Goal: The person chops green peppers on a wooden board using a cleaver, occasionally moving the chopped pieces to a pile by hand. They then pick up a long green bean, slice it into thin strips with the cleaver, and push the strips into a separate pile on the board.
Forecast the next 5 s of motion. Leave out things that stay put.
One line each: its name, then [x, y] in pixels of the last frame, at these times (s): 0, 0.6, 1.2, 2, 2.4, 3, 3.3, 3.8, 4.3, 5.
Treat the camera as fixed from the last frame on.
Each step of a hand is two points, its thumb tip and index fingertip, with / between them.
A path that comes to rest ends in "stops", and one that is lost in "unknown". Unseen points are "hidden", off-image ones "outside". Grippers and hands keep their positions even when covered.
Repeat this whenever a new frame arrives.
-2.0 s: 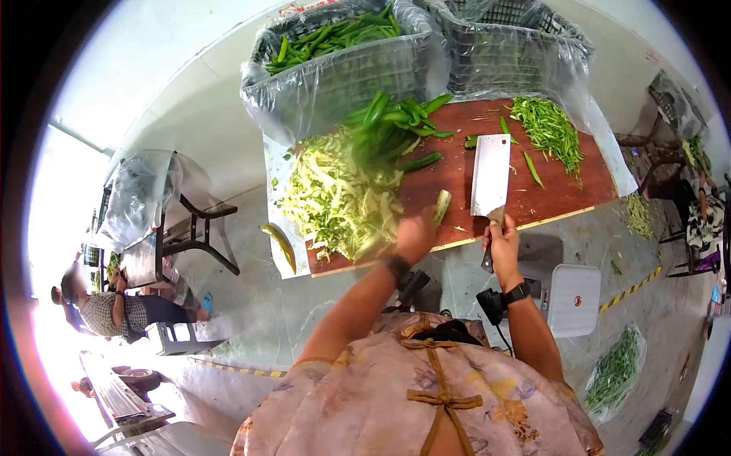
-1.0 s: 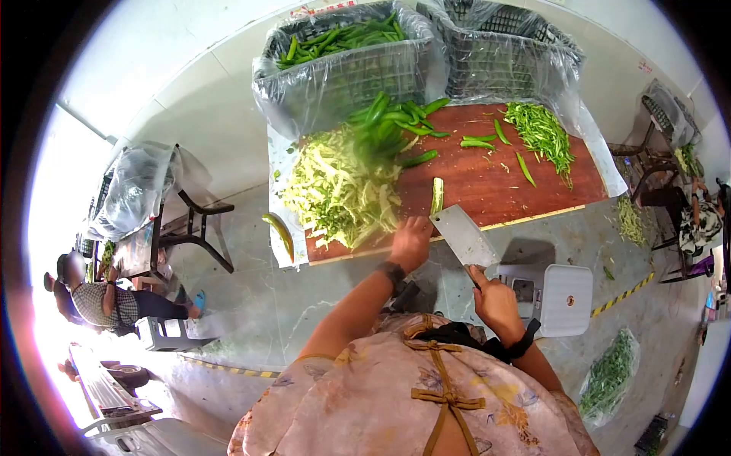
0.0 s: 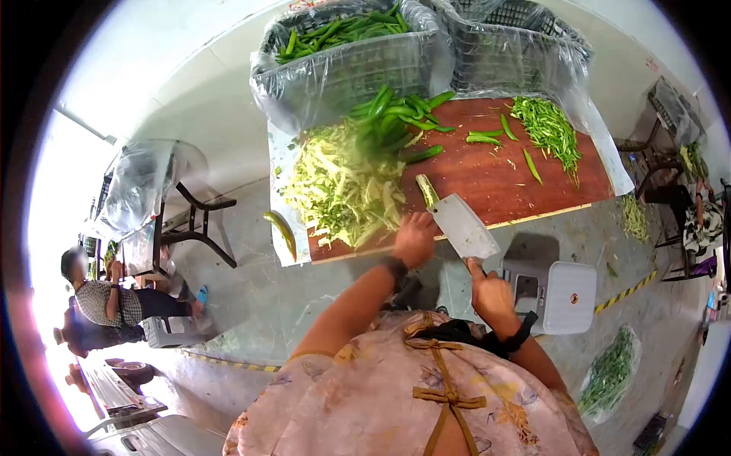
steel cleaver: [465, 228] [455, 211] [477, 217] [484, 247] [479, 237] [477, 236] [478, 239] [473, 231] [473, 230] [468, 224]
split green pepper with pale core: [427, 192] [416, 184] [410, 173] stops
left hand: [431, 232]/[436, 226] [429, 229]/[433, 222] [431, 228]/[434, 221] [439, 214]/[434, 207] [433, 221]/[434, 219] [438, 226]/[438, 220] [440, 223]/[437, 211] [434, 214]/[437, 205] [431, 213]/[436, 196] [431, 211]/[434, 198]
right hand: [477, 280]/[472, 258] [471, 262]/[465, 240] [489, 273]/[487, 249] [495, 301]/[494, 278] [489, 291]/[487, 268] [491, 292]/[488, 272] [490, 293]/[487, 274] [489, 285]/[483, 266] [486, 284]/[483, 263] [483, 276]/[477, 253]

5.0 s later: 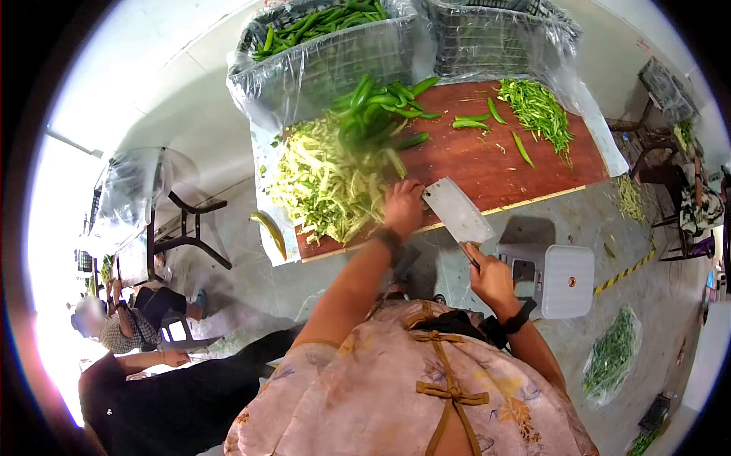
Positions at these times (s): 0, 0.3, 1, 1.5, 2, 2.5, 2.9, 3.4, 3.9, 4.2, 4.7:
steel cleaver: [458, 212] [460, 212] [471, 218] [474, 218] [473, 219] [485, 231] [492, 233] [484, 233] [480, 238] stops
split green pepper with pale core: [396, 163] [396, 163] [396, 163] [396, 163] [419, 182] [443, 203] stops
short green pepper piece: hidden hidden [433, 203] [441, 183] [449, 172] stops
left hand: [419, 201]/[422, 187] [415, 198]/[419, 179] [427, 200]/[425, 194] [435, 186]/[438, 179] [405, 172]/[407, 164] [431, 206]/[433, 195] [438, 206]/[438, 203] [440, 211]/[443, 199] stops
right hand: [476, 265]/[468, 242] [478, 264]/[471, 243] [485, 274]/[482, 252] [483, 272]/[481, 252] [485, 274]/[482, 253] [498, 286]/[495, 265] [508, 289]/[505, 269] [508, 284]/[500, 265] stops

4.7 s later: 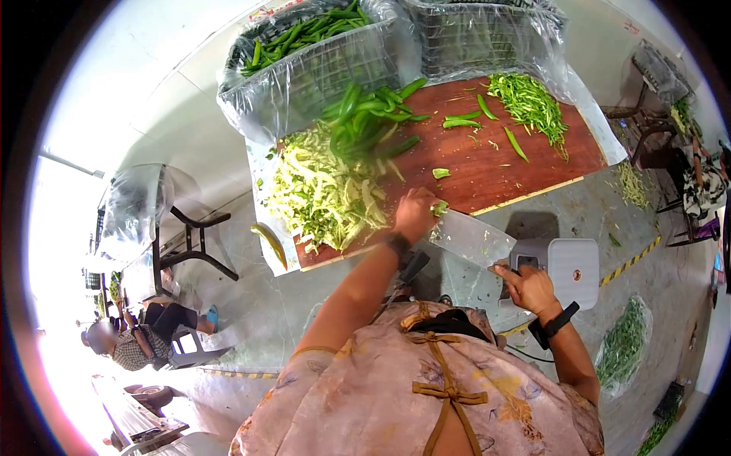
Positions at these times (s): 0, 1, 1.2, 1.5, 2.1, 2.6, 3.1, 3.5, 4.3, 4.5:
steel cleaver: [473, 238] [466, 237] [466, 237] [463, 237] [458, 232] [452, 226] [448, 228] stops
split green pepper with pale core: [439, 207] [436, 208] [436, 209] [434, 209] [426, 204] [425, 207] [427, 202] [359, 150] hidden hidden
left hand: [436, 213]/[439, 202] [427, 210]/[438, 203] [424, 209]/[438, 203] [422, 209]/[436, 199] [414, 204]/[423, 192] [409, 205]/[417, 197] [409, 204]/[414, 199] [372, 173]/[370, 163] [408, 196]/[411, 191] [389, 178]/[387, 172]
right hand: [511, 281]/[497, 266] [509, 279]/[493, 263] [506, 278]/[492, 261] [504, 276]/[489, 260] [495, 275]/[481, 259] [488, 269]/[474, 250] [481, 270]/[467, 252] stops

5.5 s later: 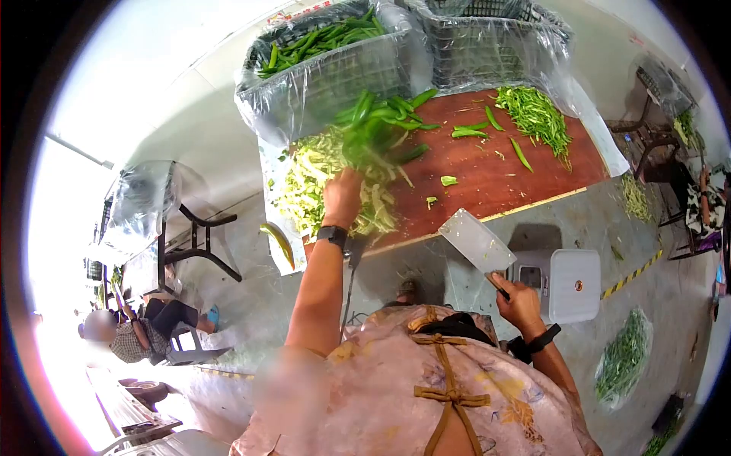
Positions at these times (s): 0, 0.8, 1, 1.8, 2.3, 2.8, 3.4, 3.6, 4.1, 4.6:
left hand: [352, 178]/[360, 174] [427, 179]/[430, 170] [395, 155]/[398, 146] [426, 200]/[424, 192] [427, 220]/[426, 214] [426, 223]/[432, 208] [424, 219]/[431, 201] [424, 220]/[431, 202] [430, 238]/[437, 228] [427, 241]/[434, 226]
right hand: [500, 291]/[495, 273] [496, 294]/[490, 274] [495, 290]/[490, 271] [495, 288]/[489, 268] [493, 290]/[487, 270] [491, 289]/[486, 270] [490, 289]/[482, 271] [489, 286]/[481, 270] [489, 281]/[483, 259] [483, 283]/[478, 261]

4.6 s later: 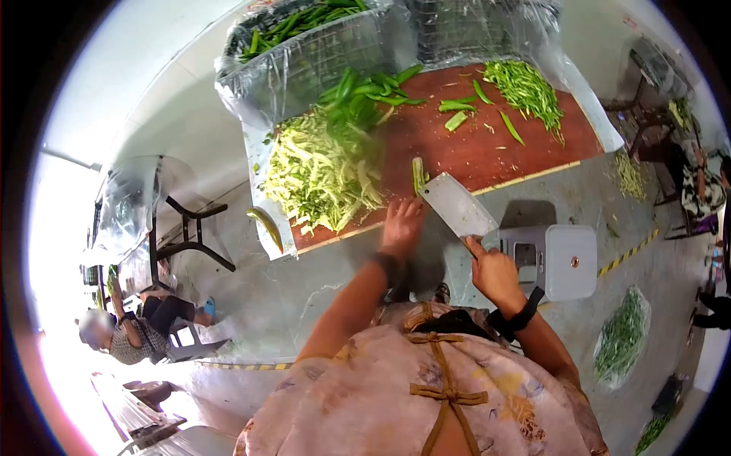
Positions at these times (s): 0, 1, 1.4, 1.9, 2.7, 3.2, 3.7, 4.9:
steel cleaver: [459, 206] [449, 198] [440, 190] [412, 163] [474, 190] [461, 197] [470, 201] [424, 149]
halved green pepper: [419, 176] [408, 176] [405, 172] [416, 193] [426, 184] [433, 172] [438, 168] [439, 188]
left hand: [416, 217]/[423, 201] [417, 217]/[425, 203] [418, 217]/[424, 203] [419, 216]/[424, 203] [417, 184]/[413, 171] [431, 212]/[431, 200] [430, 210]/[433, 196] [427, 203]/[433, 191]
right hand: [476, 258]/[470, 236] [465, 250]/[460, 225] [457, 241]/[450, 216] [436, 205]/[426, 184] [488, 241]/[486, 217] [480, 250]/[477, 225] [487, 253]/[483, 227] [455, 191]/[443, 171]

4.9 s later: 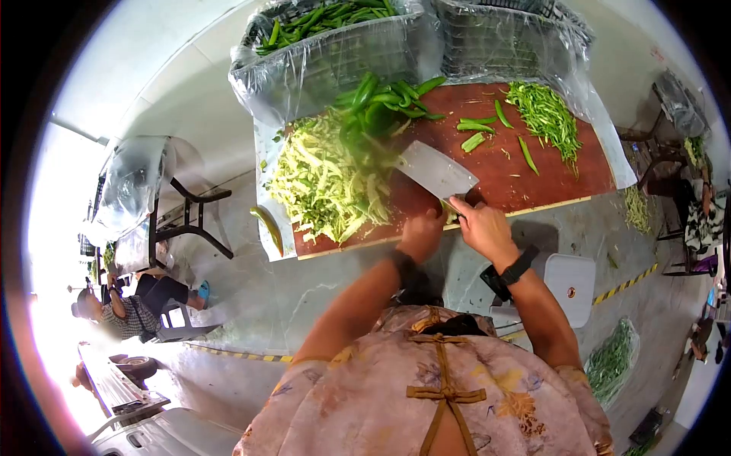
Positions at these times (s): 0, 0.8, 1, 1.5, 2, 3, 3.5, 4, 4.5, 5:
steel cleaver: [437, 171] [473, 155] [526, 177] [539, 195] [513, 162] [495, 208] [493, 209] [493, 213] [493, 214] [488, 204]
halved green pepper: [448, 211] [449, 181] [450, 163] hidden hidden hidden hidden hidden hidden hidden
left hand: [434, 225]/[441, 212] [453, 206]/[455, 201] [462, 186]/[462, 183] [417, 129]/[414, 124] [405, 119]/[405, 109] [466, 206]/[474, 186] stops
right hand: [464, 218]/[454, 197] [509, 207]/[500, 184] [548, 228]/[545, 205] [558, 243]/[555, 223] [534, 218]/[534, 196] [503, 248]/[500, 253] [500, 249]/[497, 254] [500, 253]/[498, 259] [499, 255]/[497, 261] [493, 246]/[490, 248]

